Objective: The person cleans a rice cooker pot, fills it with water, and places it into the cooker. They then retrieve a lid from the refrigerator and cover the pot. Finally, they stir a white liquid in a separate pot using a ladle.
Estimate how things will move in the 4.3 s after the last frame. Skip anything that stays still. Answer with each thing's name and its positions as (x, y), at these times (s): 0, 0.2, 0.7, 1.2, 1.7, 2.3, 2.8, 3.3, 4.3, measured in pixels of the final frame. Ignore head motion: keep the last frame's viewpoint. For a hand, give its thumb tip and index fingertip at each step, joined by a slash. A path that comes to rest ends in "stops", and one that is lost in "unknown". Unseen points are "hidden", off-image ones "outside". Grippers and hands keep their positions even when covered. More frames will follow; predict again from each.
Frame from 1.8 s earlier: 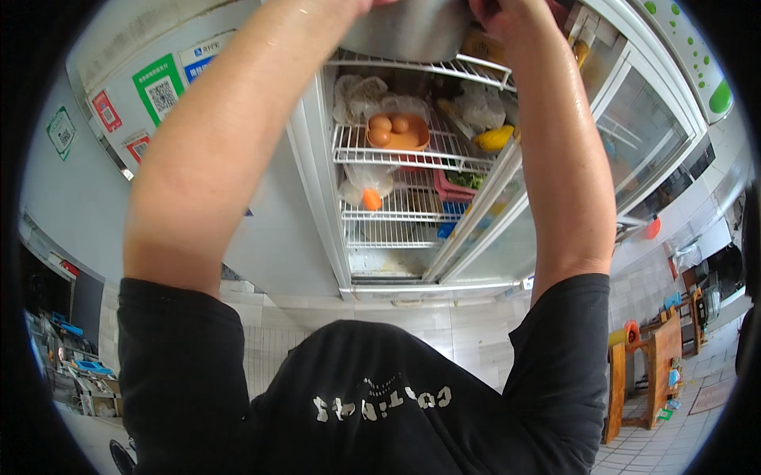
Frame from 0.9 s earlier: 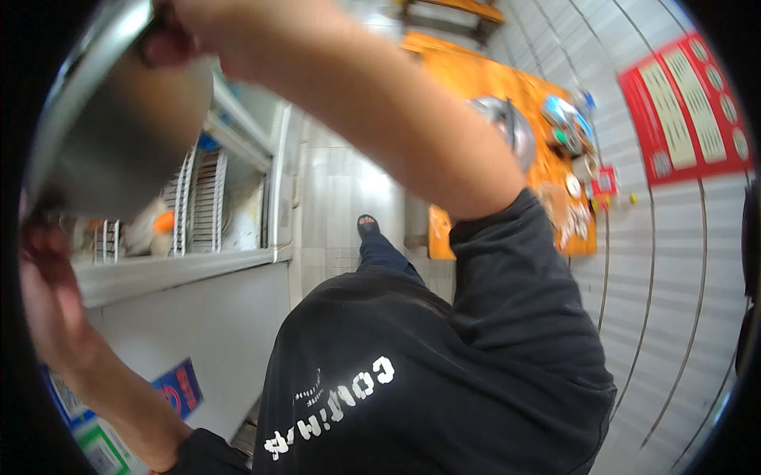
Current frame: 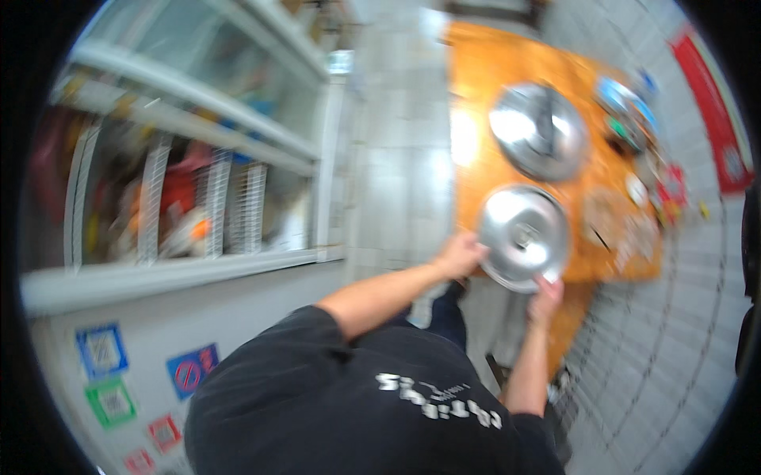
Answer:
steel pot: (521, 240) (527, 238) (533, 241) (531, 231) (520, 225) (511, 215) (524, 348) outside outside
small steel lid with knob: (524, 236) (533, 237) (540, 239) (537, 230) (526, 227) (513, 213) (530, 351) outside outside
sliding glass fridge door: (208, 89) (208, 89) (227, 83) (186, 147) (171, 183) hidden hidden hidden hidden
left hand: (484, 247)/(475, 251) (431, 219)/(416, 216) (238, 140)/(234, 137) (234, 199)/(220, 196) (250, 242)/(234, 238) (491, 167)/(485, 169) (543, 290)/(530, 284) outside outside
right hand: (538, 276)/(543, 267) (551, 274)/(551, 270) (555, 277)/(551, 279) (554, 270)/(551, 270) (543, 261)/(540, 267) (532, 256)/(531, 260) (523, 399)/(519, 394) outside outside

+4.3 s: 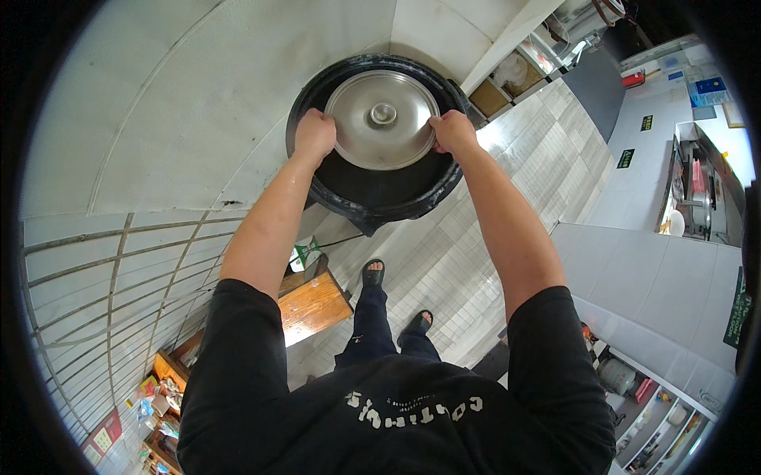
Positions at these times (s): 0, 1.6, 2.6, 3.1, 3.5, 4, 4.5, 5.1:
small steel lid with knob: (382, 118) (245, 281) (232, 457) outside (252, 474) outside stops
large cooker lid with black handle: (226, 458) (226, 458) (226, 458) (226, 458) (226, 458) (221, 458) outside outside
clear plastic food container: (205, 427) (205, 427) (205, 427) (205, 427) (205, 427) (205, 427) (192, 427) (187, 423)
white patterned cleaning rag: (178, 394) (178, 394) (178, 394) (178, 394) (178, 394) (178, 394) (178, 394) (224, 432)
left hand: (328, 116)/(324, 121) (236, 278)/(244, 263) (238, 459)/(233, 457) outside (249, 474)/outside (220, 462)/(230, 462) outside outside
right hand: (430, 122)/(437, 128) (442, 258)/(439, 255) (327, 377)/(334, 370) (242, 437)/(243, 432) (255, 435)/(249, 435) (252, 435)/(247, 436) (208, 424)/(207, 416) (239, 431)/(227, 425)

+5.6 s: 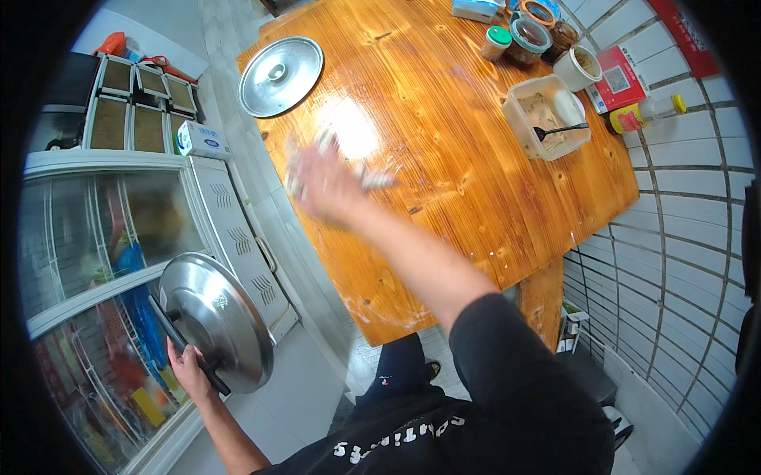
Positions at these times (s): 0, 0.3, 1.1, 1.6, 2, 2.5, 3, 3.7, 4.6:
large cooker lid with black handle: (214, 322) (220, 308) (242, 298) (270, 295) (326, 312) (398, 317) (585, 411) (600, 469) (602, 446)
white patterned cleaning rag: (327, 170) (406, 151) (567, 219) (461, 305) (608, 200) (618, 227) (667, 272) hidden hidden
left hand: (189, 344)/(171, 328) (195, 332)/(175, 316) (203, 313)/(185, 287) (201, 291)/(180, 251) (232, 300)/(213, 250) (279, 292)/(265, 226) (514, 354)/(558, 295) (617, 470)/(635, 458) (609, 455)/(621, 446)
right hand: (307, 191)/(306, 162) (385, 156)/(398, 139) (549, 223)/(556, 211) (449, 313)/(447, 301) (599, 199)/(603, 191) (626, 181)/(624, 181) (469, 399)/(469, 394) (418, 468)/(406, 464) outside

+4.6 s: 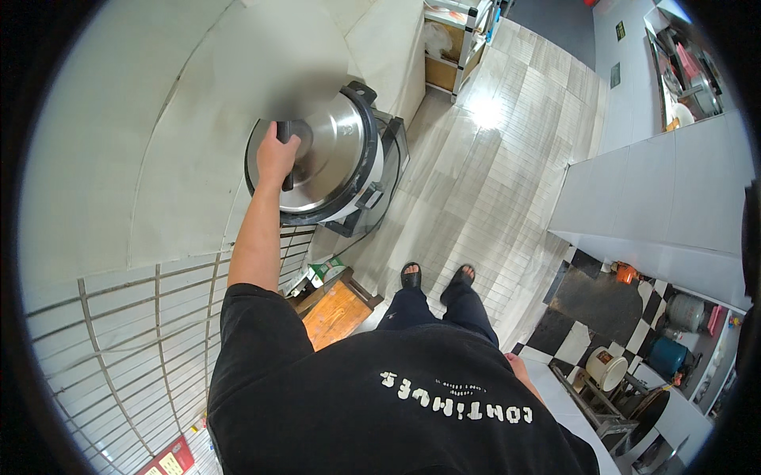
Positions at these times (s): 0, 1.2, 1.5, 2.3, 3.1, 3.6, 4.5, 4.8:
left hand: (295, 137)/(274, 121) (500, 93)/(487, 91) (608, 8)/(604, 5) outside outside outside outside outside
right hand: (498, 355)/(496, 362) (612, 163)/(613, 171) (605, 152)/(604, 163) (603, 22)/(606, 32) outside outside outside outside

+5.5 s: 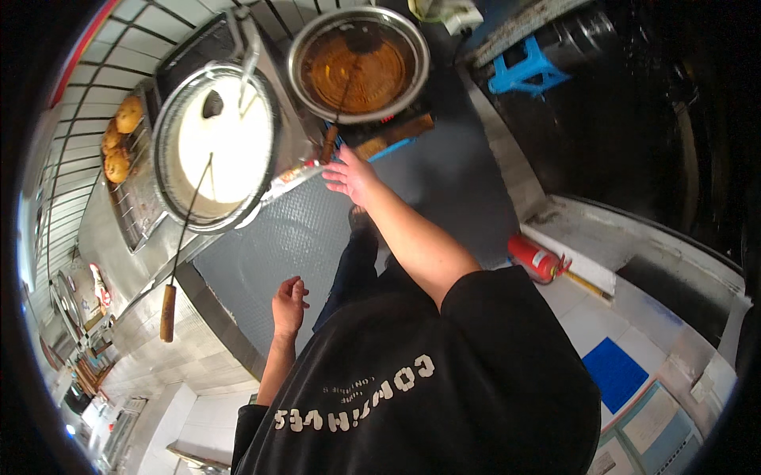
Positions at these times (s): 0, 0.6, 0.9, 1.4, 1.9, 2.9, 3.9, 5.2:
wood-handled flat ladle, oily: (346, 89) (362, 75) (351, 111) stops
wood-handled flat ladle, batter-coated: (187, 220) (187, 220) (187, 220) (184, 220) (174, 228) (224, 230) (207, 240) (215, 251)
steel serving spoon: (247, 74) (247, 74) (247, 74) (247, 74) (251, 94) (262, 134) hidden hidden
left hand: (300, 282)/(300, 280) (274, 271)/(275, 266) (203, 317)/(201, 307) (148, 309)/(159, 298) (192, 351)/(177, 351) (248, 323)/(236, 322) (243, 348)/(226, 345) (237, 356)/(220, 355)
right hand: (341, 147)/(333, 155) (390, 110)/(381, 123) (390, 120)/(401, 106) (290, 58)/(306, 48) (274, 53)/(285, 43) (286, 122)/(283, 116) (219, 175)/(187, 131) (176, 191)/(168, 175)

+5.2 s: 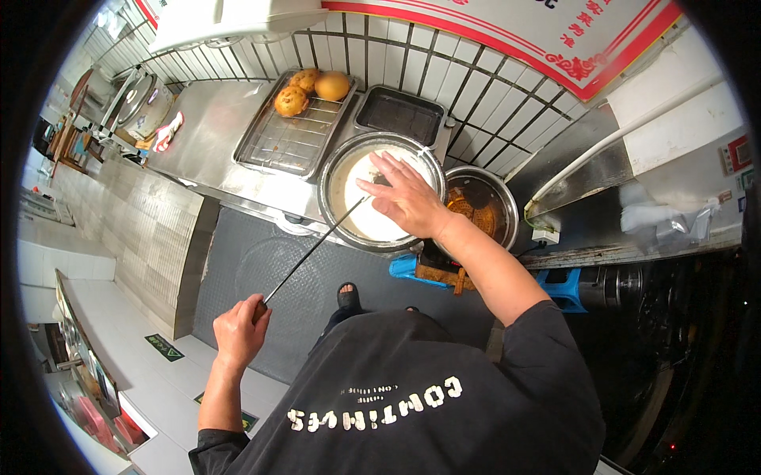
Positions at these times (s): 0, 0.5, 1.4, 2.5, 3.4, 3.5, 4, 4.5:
wood-handled flat ladle, batter-coated: (321, 241) (318, 240) (297, 221) (315, 226) (307, 235) (308, 233) (312, 235) (326, 247)
left hand: (266, 311)/(260, 299) (264, 316)/(256, 303) (274, 306)/(280, 305) (284, 313)/(293, 315) (277, 321)/(288, 322) (277, 321)/(288, 322) (289, 322)/(281, 311) (296, 324)/(287, 308)
right hand: (377, 201)/(363, 178) (399, 168)/(408, 171) (402, 192)/(405, 169) (380, 183)/(380, 191) (391, 172)/(385, 175) (387, 189)/(384, 194) (391, 185)/(385, 163) (369, 208)/(351, 184)

